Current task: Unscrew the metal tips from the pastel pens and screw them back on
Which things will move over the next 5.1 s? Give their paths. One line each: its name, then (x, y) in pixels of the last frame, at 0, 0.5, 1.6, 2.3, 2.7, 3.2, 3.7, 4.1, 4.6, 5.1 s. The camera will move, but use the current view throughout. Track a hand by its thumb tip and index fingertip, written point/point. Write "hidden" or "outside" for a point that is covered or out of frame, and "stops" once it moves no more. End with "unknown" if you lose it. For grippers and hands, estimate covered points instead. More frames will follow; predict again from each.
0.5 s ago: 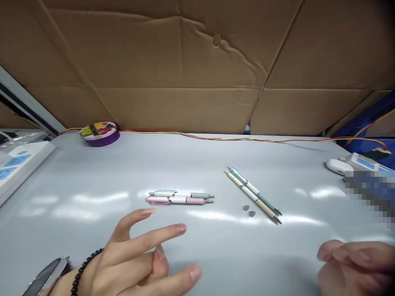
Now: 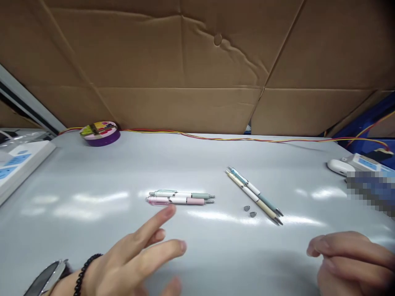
pastel pink pen: (179, 201) (179, 201) (187, 237) (193, 246) (195, 251) (198, 254) (198, 256) (197, 250) (197, 251) (198, 262)
metal pen tip: (252, 215) (252, 215) (261, 245) (256, 247) (239, 255) (236, 258) (234, 261) (231, 252) (235, 257) (238, 275)
left hand: (163, 269)/(172, 272) (178, 254)/(176, 262) (184, 239)/(186, 243) (193, 248)/(190, 253) (196, 255)/(191, 258) (200, 256)/(187, 263) (201, 257)/(189, 262) (199, 254)/(186, 259) (193, 250)/(197, 248) (184, 261)/(199, 255)

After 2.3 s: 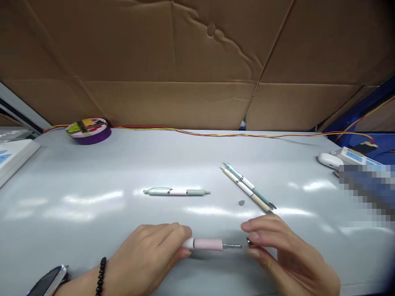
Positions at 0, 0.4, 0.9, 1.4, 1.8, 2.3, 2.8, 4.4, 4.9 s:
pastel pink pen: (188, 243) (190, 248) (193, 250) (193, 254) (192, 247) (191, 248) (192, 260) (116, 216) (121, 215)
metal pen tip: (250, 241) (233, 250) (231, 253) (229, 255) (226, 247) (230, 251) (233, 268) (134, 256) (136, 258)
left hand: (188, 245)/(185, 250) (191, 251)/(185, 255) (194, 252)/(182, 260) (195, 253)/(185, 259) (193, 251)/(181, 256) (188, 246)/(192, 244) (178, 258)/(193, 252) (96, 173)/(85, 193) (102, 171)/(94, 194)
right hand: (250, 245)/(249, 242) (236, 253)/(228, 252) (229, 247)/(239, 270) (231, 251)/(236, 268) (226, 250)/(224, 253) (228, 268)/(224, 256) (236, 271)/(243, 289) unknown

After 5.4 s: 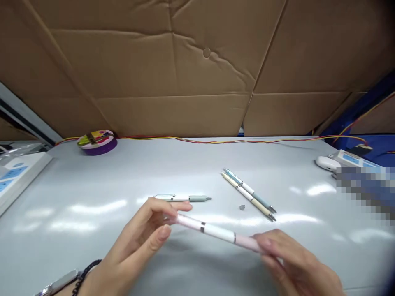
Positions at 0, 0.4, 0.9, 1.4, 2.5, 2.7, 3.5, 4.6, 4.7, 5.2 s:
pastel pink pen: (216, 231) (242, 190) (238, 193) stops
pastel green pen: (181, 198) (181, 198) (180, 199) (190, 218) (202, 246) (202, 247) (202, 257) (200, 250) stops
metal pen tip: (242, 207) (242, 207) (242, 207) (255, 234) (244, 239) (244, 239) hidden (245, 248) (245, 249) (243, 254)
left hand: (165, 224)/(175, 221) (171, 218)/(182, 203) (171, 210)/(174, 197) (177, 220)/(185, 216) (191, 256)/(200, 252) (189, 247)/(195, 257) (194, 261)/(192, 270) (191, 253)/(194, 258) stops

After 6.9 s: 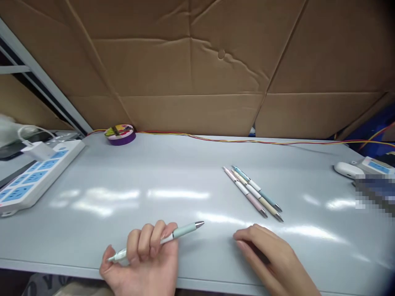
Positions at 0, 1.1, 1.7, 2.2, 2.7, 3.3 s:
pastel yellow pen: (256, 194) (256, 194) (217, 182) (194, 175) (212, 170) (205, 179)
pastel blue pen: (256, 187) (256, 187) (234, 172) (193, 168) (202, 163) (203, 171)
pastel pink pen: (243, 190) (243, 190) (228, 177) (194, 175) (198, 174) (201, 182)
pastel green pen: (159, 241) (244, 191) (231, 185) (199, 179) (203, 179) (201, 188)
metal pen tip: (199, 224) hidden hidden hidden (226, 181) hidden
left hand: (109, 241)/(131, 265) (194, 277)/(201, 220) outside/(233, 280) unknown
right hand: (244, 242)/(239, 244) (265, 215)/(252, 198) (236, 195)/(227, 176) (207, 186)/(197, 174) (231, 176)/(229, 168) (217, 195)/(210, 182)

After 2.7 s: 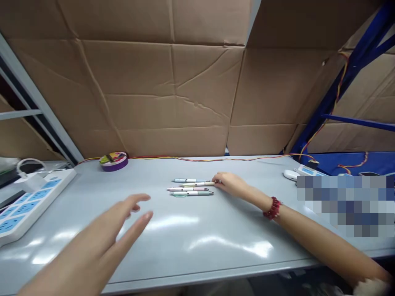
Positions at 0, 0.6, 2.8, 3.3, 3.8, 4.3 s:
pastel yellow pen: (199, 184) (193, 191) (190, 209) stops
pastel blue pen: (191, 180) (192, 186) (190, 196) stops
pastel pink pen: (188, 189) (191, 196) (193, 218) stops
pastel green pen: (192, 193) (191, 202) (191, 256) (191, 247) (191, 248) (190, 250)
metal pen tip: (211, 193) hidden (222, 235) (219, 231) (221, 228) (225, 225)
right hand: (214, 188)/(212, 182) (204, 204)/(198, 194) unknown

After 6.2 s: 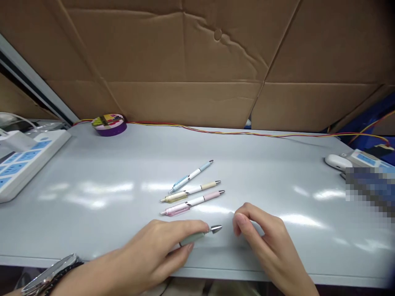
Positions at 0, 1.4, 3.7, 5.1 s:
pastel pink pen: (194, 202) (194, 202) (185, 249) (186, 236)
pastel green pen: (184, 242) (180, 244) (163, 204) (163, 204)
metal pen tip: (222, 192) (222, 192) (213, 252) (211, 235)
metal pen tip: (216, 229) (244, 203) stops
left hand: (187, 248)/(210, 233) (189, 249)/(209, 233) (181, 249)/(185, 255) (179, 236)/(193, 232)
right hand: (233, 217)/(237, 234) (223, 231)/(216, 237) (208, 260)/(212, 256) (209, 243)/(207, 234)

